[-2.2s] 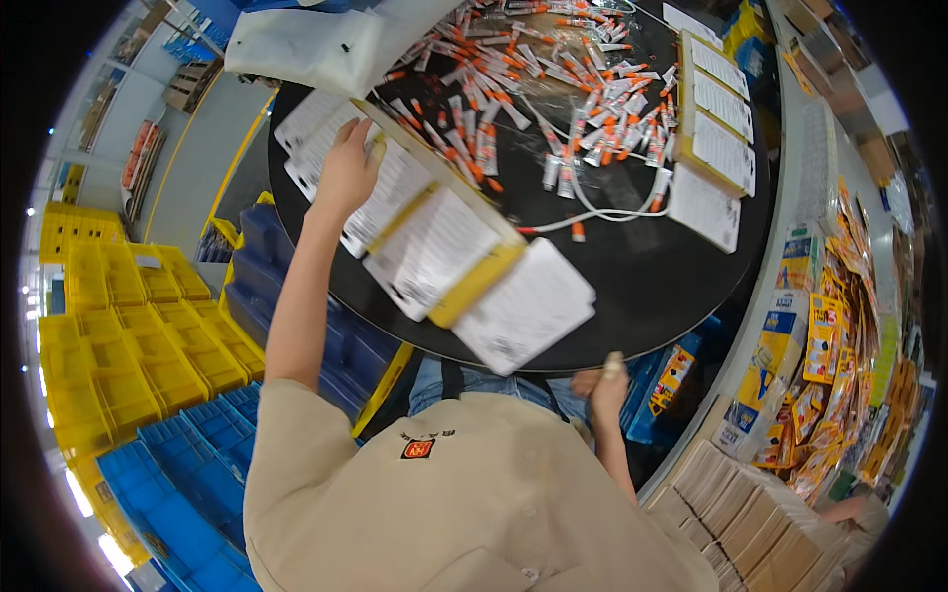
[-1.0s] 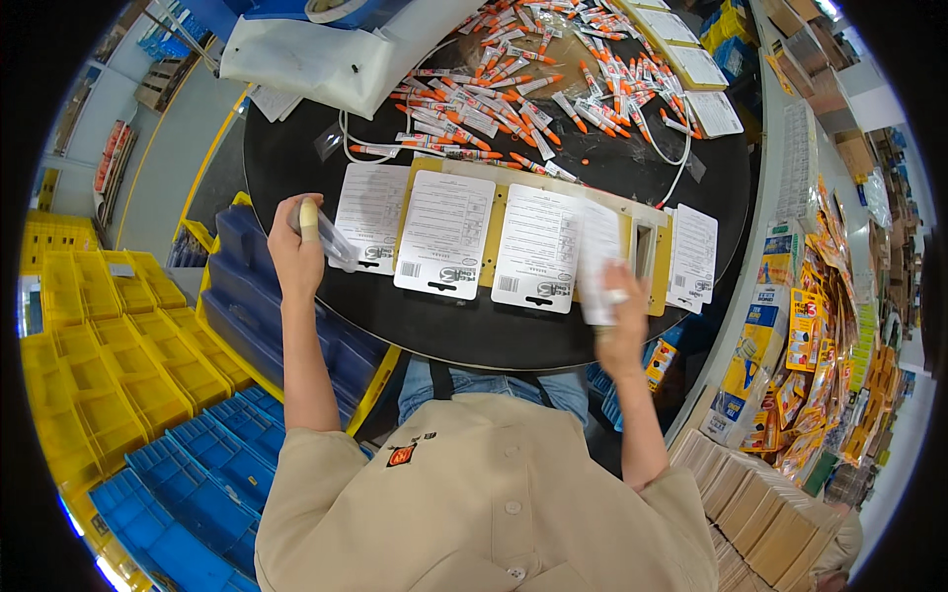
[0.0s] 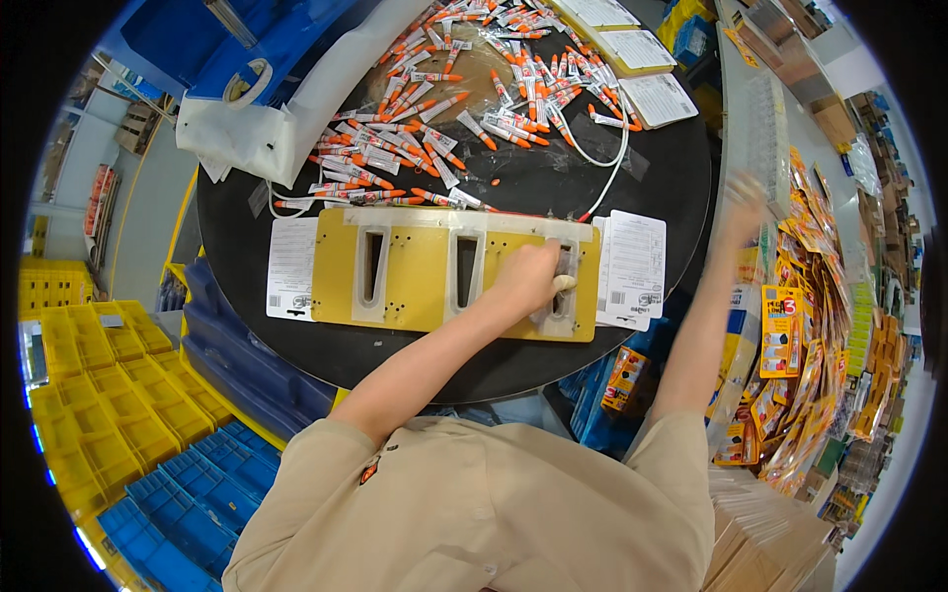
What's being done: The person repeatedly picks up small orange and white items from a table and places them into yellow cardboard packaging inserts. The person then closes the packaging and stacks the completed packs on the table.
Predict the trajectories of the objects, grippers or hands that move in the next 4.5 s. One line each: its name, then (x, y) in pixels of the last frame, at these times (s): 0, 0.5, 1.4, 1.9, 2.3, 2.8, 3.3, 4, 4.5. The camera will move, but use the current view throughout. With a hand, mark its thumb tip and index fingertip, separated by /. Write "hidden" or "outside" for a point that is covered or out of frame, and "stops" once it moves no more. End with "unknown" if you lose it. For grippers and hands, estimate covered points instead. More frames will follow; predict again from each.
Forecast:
clear plastic blister shells: (561, 274) (494, 268) (378, 268) (374, 267) (374, 267) (374, 267) (374, 267) hidden hidden
orange-capped glue tube: hidden (592, 196) (573, 248) (562, 278) (562, 278) (562, 278) (562, 278) hidden hidden
orange-capped glue tube: hidden hidden (478, 202) (466, 272) (466, 272) (466, 272) hidden hidden hidden
orange-capped glue tube: hidden hidden hidden (439, 147) (457, 144) (375, 268) (375, 268) hidden hidden
printed backing card: (292, 268) (292, 268) (292, 268) (292, 268) (292, 268) (284, 266) (295, 260) (353, 278) (266, 235)
printed backing card: hidden hidden (625, 266) (629, 266) (634, 275) (641, 283) (443, 289) (441, 289) (315, 260)
printed backing card: hidden hidden (626, 263) (634, 263) (649, 265) (674, 268) (480, 274) (534, 291) (534, 291)
left hand: (570, 285)/(548, 262) (508, 273)/(501, 257) (406, 254)/(384, 242) (365, 207)/(372, 191) (447, 158)/(447, 151) (358, 257)/(332, 220) (258, 261)/(248, 244) (363, 298)/(361, 242) (374, 262)/(370, 226)
right hand: (738, 184)/(740, 170) (587, 184)/(594, 161) (476, 199)/(488, 167) (641, 231)/(663, 222) (653, 260)/(667, 260) (698, 259)/(717, 268) (500, 253)/(526, 236) (654, 244)/(680, 237) (600, 345)/(591, 348)

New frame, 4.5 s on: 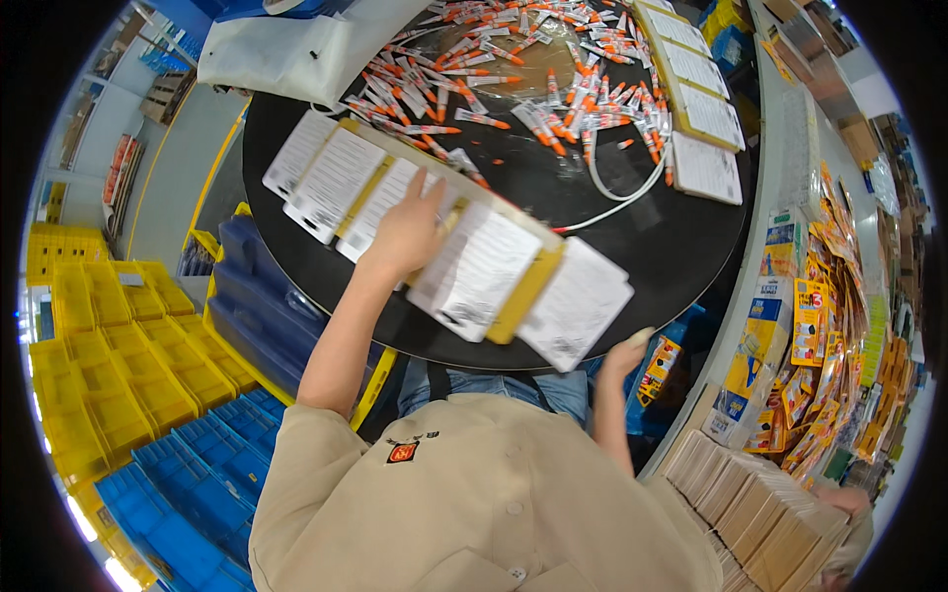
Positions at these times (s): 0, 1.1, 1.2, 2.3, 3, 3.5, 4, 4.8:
sealed glue blister pack: (678, 33) (595, 263) (599, 260) hidden hidden hidden hidden hidden
clear plastic blister shells: hidden (309, 257) (308, 256) (613, 252) (530, 242) (504, 222) (432, 231) (432, 230)
orange-capped glue tube: hidden hidden hidden hidden (640, 209) (614, 257) stops
orange-capped glue tube: hidden hidden hidden hidden hidden (582, 139) (526, 240) (526, 240)
left hand: (447, 220)/(444, 186) (323, 228)/(319, 220) (315, 224)/(311, 216) (624, 267)/(613, 248) (551, 236)/(537, 225) (525, 229)/(502, 217) (441, 228)/(405, 214) (514, 132)/(499, 125)
right hand: (646, 326)/(634, 331) (610, 313)/(631, 284) (607, 312)/(621, 283) (809, 227)/(808, 220) (644, 192)/(641, 180) (586, 158)/(595, 150) (598, 218)/(600, 202) (704, 258)/(720, 258)

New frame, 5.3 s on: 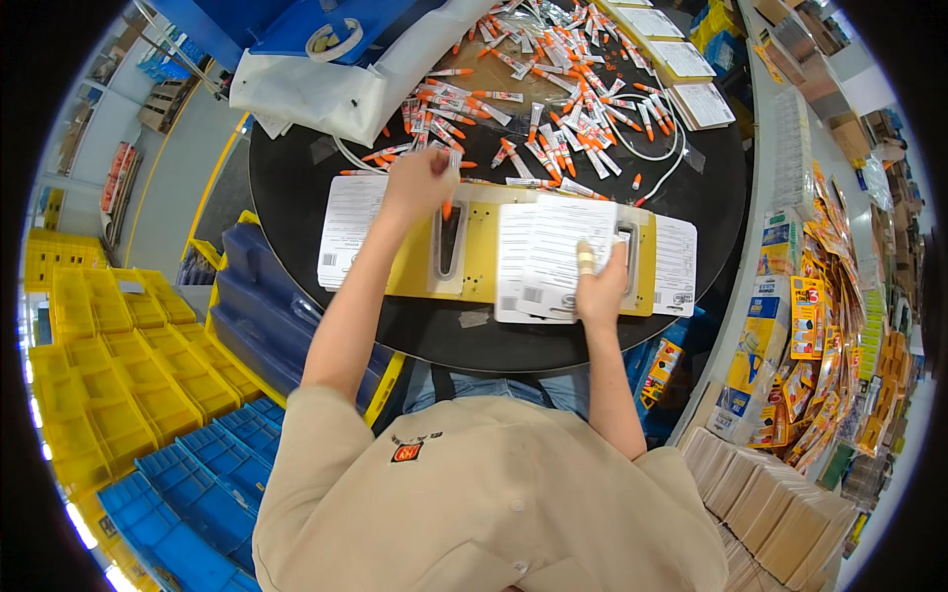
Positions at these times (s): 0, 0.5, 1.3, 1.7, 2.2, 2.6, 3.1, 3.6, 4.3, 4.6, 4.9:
round black turntable: (501, 151) (501, 151) (494, 167) (515, 176) (511, 169) stops
orange-capped glue tube: (449, 184) (445, 240) hidden hidden hidden hidden hidden hidden hidden hidden hidden
printed backing card: (350, 229) (356, 226) (425, 245) (385, 225) hidden hidden hidden hidden hidden hidden hidden
printed backing card: (572, 252) (611, 273) (596, 264) (596, 264) (596, 264) hidden hidden hidden hidden hidden hidden
sealed glue blister pack: hidden hidden hidden hidden (725, 166) (725, 166) (633, 269) (423, 271) hidden hidden hidden
sealed glue blister pack: hidden hidden hidden hidden (707, 200) (707, 200) (707, 200) (442, 252) hidden hidden hidden
sealed glue blister pack: hidden hidden hidden hidden (677, 237) (677, 237) (677, 237) (462, 241) hidden hidden hidden
clear plastic blister shells: hidden hidden hidden hidden hidden hidden (469, 398) (504, 378) (637, 261) (619, 267) (584, 261)
orange-capped glue tube: hidden hidden hidden hidden hidden hidden hidden hidden (633, 153) (643, 153) (645, 252)
left hand: (452, 171)/(446, 165) (378, 215)/(348, 195) (441, 280)/(431, 225) (366, 230)/(350, 205) (333, 311)/(318, 303) (319, 313)/(297, 302) (463, 364)/(469, 355) (517, 390)/(518, 354) (640, 269)/(619, 250) (637, 268)/(608, 251) (595, 252)/(583, 242)
right hand: (583, 244)/(598, 242) (622, 271)/(639, 243) (723, 230)/(723, 254) (698, 305)/(680, 319) (710, 295)/(714, 294) (675, 320)/(670, 326) (624, 319)/(643, 288) (482, 306)/(463, 292) (682, 162)/(682, 154) (640, 156)/(643, 152) (652, 256)/(644, 244)

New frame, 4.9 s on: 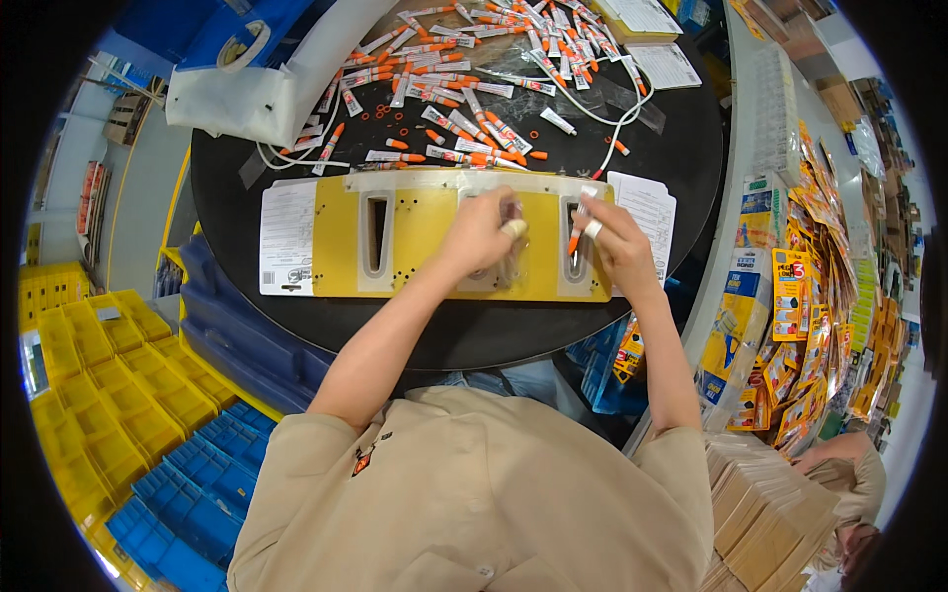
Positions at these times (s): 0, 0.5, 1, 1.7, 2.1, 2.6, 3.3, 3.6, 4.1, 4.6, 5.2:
round black turntable: (462, 145) (462, 145) (462, 145) (462, 145) (462, 145) (462, 145) (462, 145) (448, 147) (446, 143) stops
printed backing card: hidden hidden hidden hidden hidden hidden hidden hidden (642, 32) (642, 32) (538, 227)
clear plastic blister shells: (508, 240) (478, 225) (377, 231) (373, 234) (373, 234) (373, 234) hidden hidden hidden hidden hidden
orange-capped glue tube: (579, 225) (562, 238) (562, 238) (562, 238) (562, 238) hidden hidden hidden hidden hidden hidden
orange-capped glue tube: hidden (517, 132) (483, 234) (477, 234) (477, 234) hidden hidden hidden hidden hidden hidden
orange-capped glue tube: (329, 148) (329, 148) (329, 148) (342, 154) (381, 216) (386, 226) hidden hidden hidden hidden hidden
printed backing card: (289, 238) (289, 238) (289, 238) (289, 238) (289, 238) (290, 237) (352, 249) (348, 241) (348, 241) hidden hidden
printed backing card: hidden hidden (630, 234) (644, 229) (641, 226) (510, 246) (450, 251) (452, 251) (253, 203) hidden hidden
printed backing card: hidden hidden (632, 232) (645, 226) (641, 223) (537, 235) (541, 249) (539, 252) (279, 259) hidden hidden
left hand: (525, 227)/(512, 216) (492, 222)/(458, 208) (398, 226)/(369, 215) (340, 136)/(334, 134) (366, 220)/(379, 199) (292, 220)/(271, 204) (367, 256)/(352, 204) (416, 266)/(423, 220) (359, 211)/(362, 196) (357, 291)/(359, 282) (253, 231)/(262, 231)
right hand: (594, 227)/(582, 214) (527, 128)/(532, 122) (510, 235)/(483, 219) (647, 234)/(674, 225) (653, 228)/(674, 224) (589, 239)/(602, 230) (585, 235)/(597, 205) (699, 221)/(693, 237) (529, 351)/(513, 360) (656, 268)/(653, 271) (535, 287)/(535, 251)

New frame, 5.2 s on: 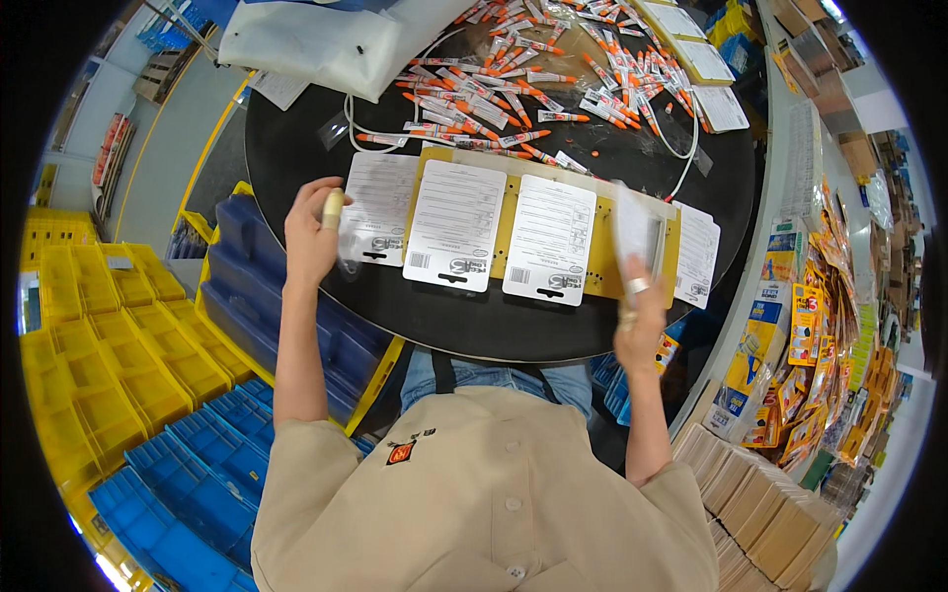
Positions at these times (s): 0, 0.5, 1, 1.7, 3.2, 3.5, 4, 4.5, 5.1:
printed backing card: (453, 225) (536, 154) hidden hidden hidden hidden hidden hidden hidden
printed backing card: (550, 240) (540, 154) hidden hidden hidden hidden hidden hidden hidden
printed backing card: (634, 240) (550, 158) hidden hidden hidden hidden hidden hidden hidden
clear plastic blister shells: (342, 237) (633, 312) (646, 253) (608, 239) (477, 213) (477, 213) (477, 213) hidden hidden
orange-capped glue tube: hidden hidden hidden (655, 227) (640, 255) (640, 255) hidden hidden hidden
orange-capped glue tube: hidden hidden hidden hidden (478, 124) (468, 213) (475, 211) hidden hidden
printed backing card: (378, 207) (378, 207) (378, 207) (378, 207) (378, 207) (378, 207) (379, 207) (454, 225) (451, 219)
printed backing card: hidden hidden hidden (706, 249) (687, 260) (691, 256) (588, 247) (544, 241) (544, 241)
printed backing card: hidden hidden hidden (709, 249) (696, 265) (701, 261) (619, 234) (629, 261) (635, 253)
left hand: (337, 195)/(344, 198) (615, 335)/(628, 306) (650, 258)/(647, 244) (623, 237)/(610, 223) (483, 120)/(492, 118) (463, 185)/(480, 170) (363, 192)/(343, 171) (443, 224)/(438, 184) (314, 257)/(296, 233)
right hand: (608, 295)/(615, 263) (596, 213)/(597, 207) (767, 186)/(765, 178) (657, 218)/(666, 199) (703, 260)/(711, 265) (708, 260)/(724, 264) (650, 241)/(662, 235) (640, 255)/(655, 231) (734, 245)/(725, 255)

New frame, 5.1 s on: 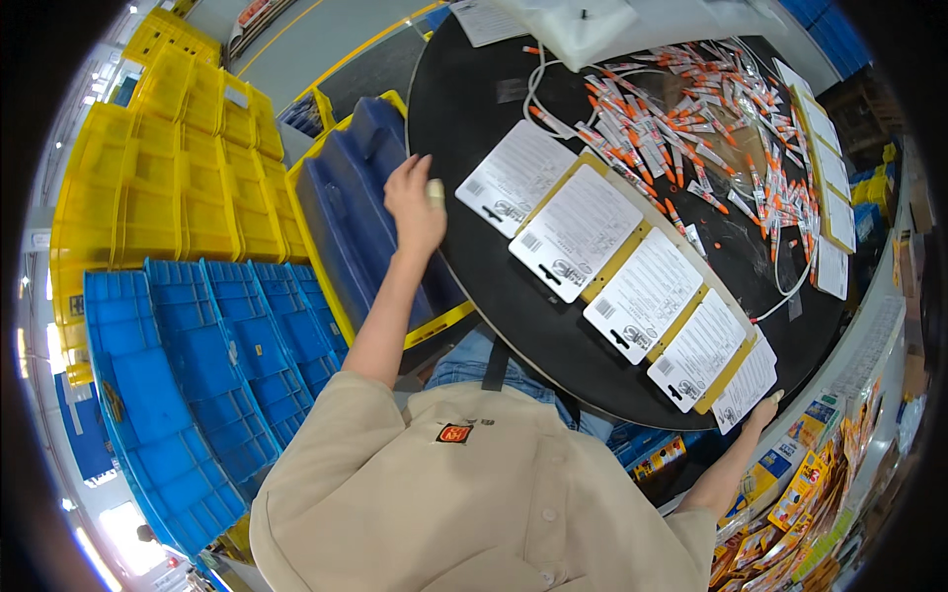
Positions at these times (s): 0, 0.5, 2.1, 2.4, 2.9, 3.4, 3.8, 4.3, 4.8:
round black turntable: (630, 200) (650, 188) stops
printed backing card: hidden (807, 314) (629, 235) (838, 451) hidden hidden hidden hidden hidden
printed backing card: hidden (832, 272) (626, 233) (838, 451) hidden hidden hidden hidden hidden
printed backing card: hidden (846, 234) (623, 231) (838, 451) hidden hidden hidden hidden hidden
clear plastic blister shells: hidden hidden (616, 253) (697, 347) (719, 345) (694, 301) (667, 302) (602, 246) (593, 248)
orange-capped glue tube: hidden hidden hidden hidden (746, 243) (750, 344) (713, 363) hidden hidden
orange-capped glue tube: hidden hidden hidden hidden hidden hidden (737, 241) (661, 301) (653, 301)
left hand: (435, 192)/(432, 162) (417, 201)/(410, 198) (628, 269)/(627, 220) (707, 356)/(718, 325) (722, 352)/(716, 321) (697, 308)/(700, 283) (685, 307)/(665, 266) (623, 247)/(617, 209) (659, 185)/(684, 188)
right hand: (781, 391)/(769, 395) (631, 415)/(617, 413) (656, 306)/(662, 291) (825, 462)/(819, 461) (737, 246)/(743, 246) (754, 346)/(764, 330) (739, 245)/(749, 243) (679, 299)/(694, 273) (712, 327)/(743, 306)

